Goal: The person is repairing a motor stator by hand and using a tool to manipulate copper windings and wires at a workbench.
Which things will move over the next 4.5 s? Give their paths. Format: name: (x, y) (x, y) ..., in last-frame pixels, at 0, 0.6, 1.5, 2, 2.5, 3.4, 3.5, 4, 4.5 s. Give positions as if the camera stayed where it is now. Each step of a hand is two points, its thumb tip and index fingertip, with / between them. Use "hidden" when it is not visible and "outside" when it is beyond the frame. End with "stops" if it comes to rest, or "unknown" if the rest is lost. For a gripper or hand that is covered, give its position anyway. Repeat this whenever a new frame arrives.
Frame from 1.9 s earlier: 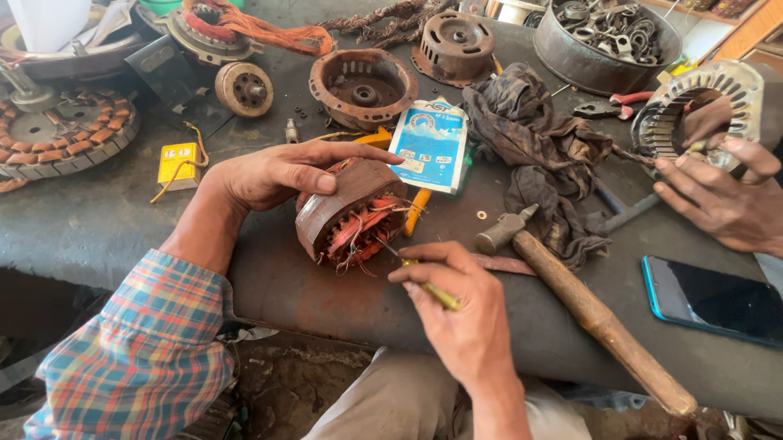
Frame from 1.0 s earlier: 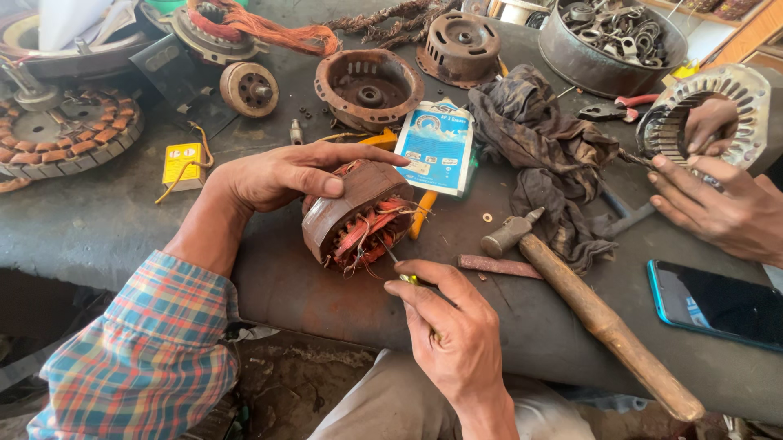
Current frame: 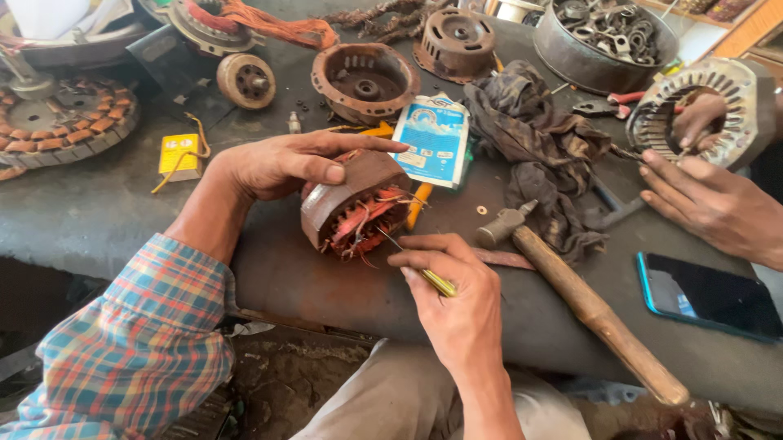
yellow-handled screwdriver: (420, 268) (422, 260) (409, 274) hidden hidden (403, 263) hidden hidden hidden
right hand: (410, 270)/(398, 254) (403, 260)/(394, 247) (407, 272)/(407, 250) (386, 269)/(386, 247) (384, 249)/(387, 242) (392, 263)/(392, 248) (390, 261)/(389, 246) (385, 266)/(382, 238) (388, 262)/(384, 234)

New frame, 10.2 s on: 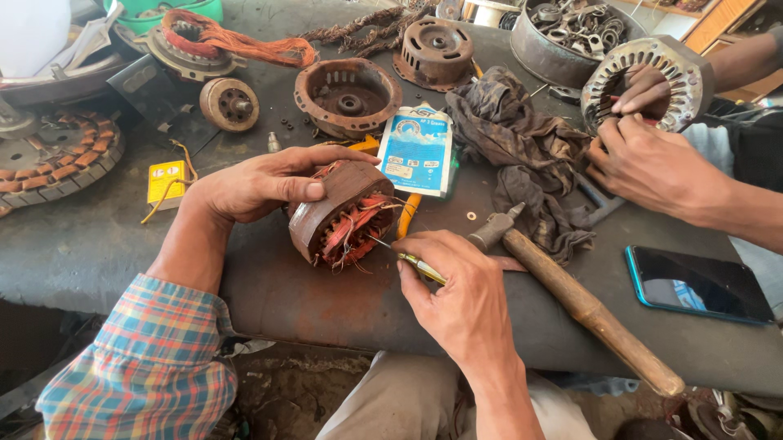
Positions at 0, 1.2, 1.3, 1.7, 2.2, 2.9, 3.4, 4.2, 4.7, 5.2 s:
right hand: (404, 264)/(400, 248) (380, 263)/(378, 242) (384, 261)/(382, 239) (388, 260)/(384, 240) (391, 259)/(387, 240) (385, 258)/(383, 243) (374, 250)/(373, 241) (371, 246)/(370, 236) (375, 252)/(383, 257) (380, 267)/(379, 253)

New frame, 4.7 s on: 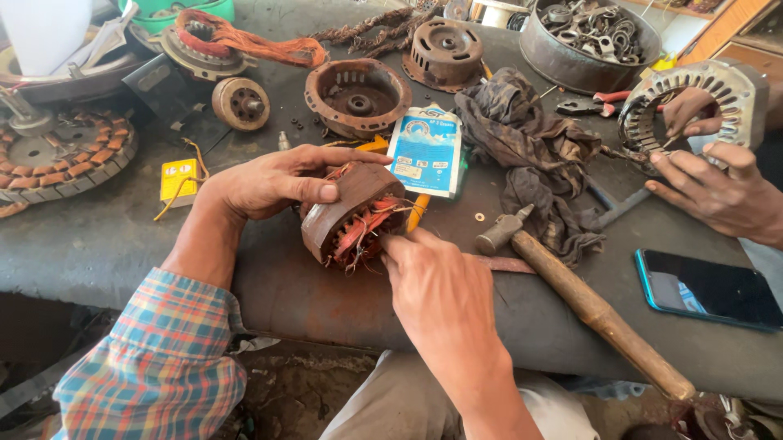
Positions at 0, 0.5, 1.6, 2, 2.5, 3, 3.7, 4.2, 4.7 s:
yellow-handled screwdriver: hidden hidden hidden hidden hidden (409, 268) (424, 256) (417, 261) (417, 261)
right hand: (390, 255)/(397, 260) (395, 270)/(393, 256) (403, 271)/(394, 251) (399, 269)/(389, 247) (400, 273)/(388, 248) (395, 265)/(393, 244) (414, 257)/(422, 232) (408, 265)/(413, 246) (409, 264)/(414, 245)

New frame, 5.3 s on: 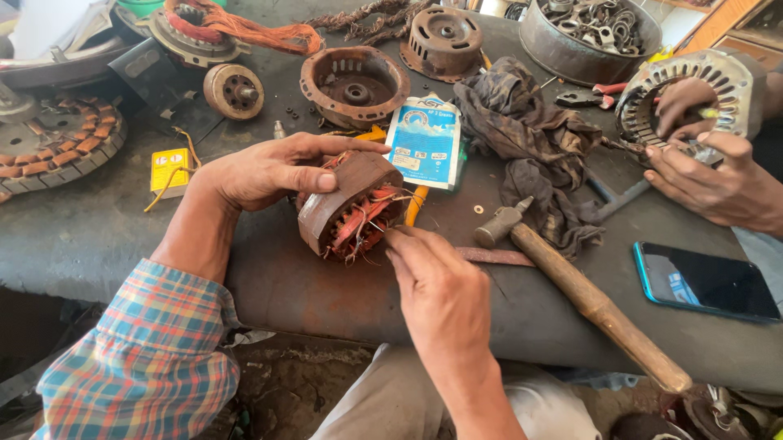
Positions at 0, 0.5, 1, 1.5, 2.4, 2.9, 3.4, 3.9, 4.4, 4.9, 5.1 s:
yellow-handled screwdriver: hidden hidden hidden hidden (418, 245) (428, 247) (423, 250) (433, 241) (420, 253) (412, 249) (411, 248)
right hand: (393, 251)/(391, 232) (395, 251)/(387, 233) (393, 248)/(385, 229) (391, 241)/(391, 223) (417, 253)/(413, 235) (426, 251)/(424, 231) (417, 250)/(417, 232) (435, 241)/(436, 225) (420, 252)/(419, 238) (409, 249)/(410, 233) (407, 250)/(408, 233)

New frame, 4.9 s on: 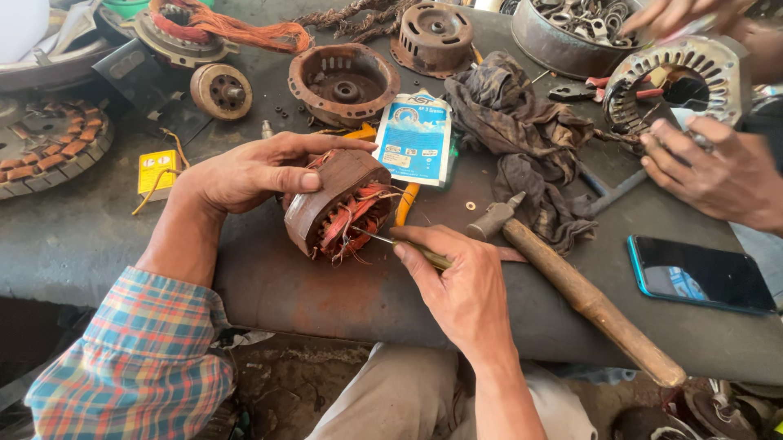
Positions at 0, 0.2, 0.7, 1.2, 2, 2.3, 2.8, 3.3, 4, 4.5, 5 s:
rusty motor stator with copper windings: (338, 204) (338, 203) (338, 205) (340, 204) (333, 195) (323, 189) (326, 197) (319, 200) (325, 205) (340, 213) (345, 206)
yellow-handled screwdriver: (405, 247) (404, 246) (395, 255) (413, 245) (464, 217) (449, 204) (435, 195) stops
left hand: (316, 190)/(365, 150) (315, 190)/(367, 149) (315, 193)/(367, 153) (316, 186)/(364, 151) (306, 166)/(343, 136) (287, 150)/(335, 127) (295, 165)/(334, 126) (301, 162)/(335, 133) (303, 167)/(331, 145) (318, 172)/(347, 137) (326, 180)/(353, 128)
right hand: (399, 246)/(400, 231) (398, 248)/(398, 231) (385, 253)/(384, 235) (408, 246)/(411, 230) (484, 221)/(466, 204) (428, 222)/(423, 201) (353, 230)/(352, 212) (343, 242)/(361, 233) (335, 239)/(338, 244) (352, 234)/(344, 251) (355, 240)/(350, 233)

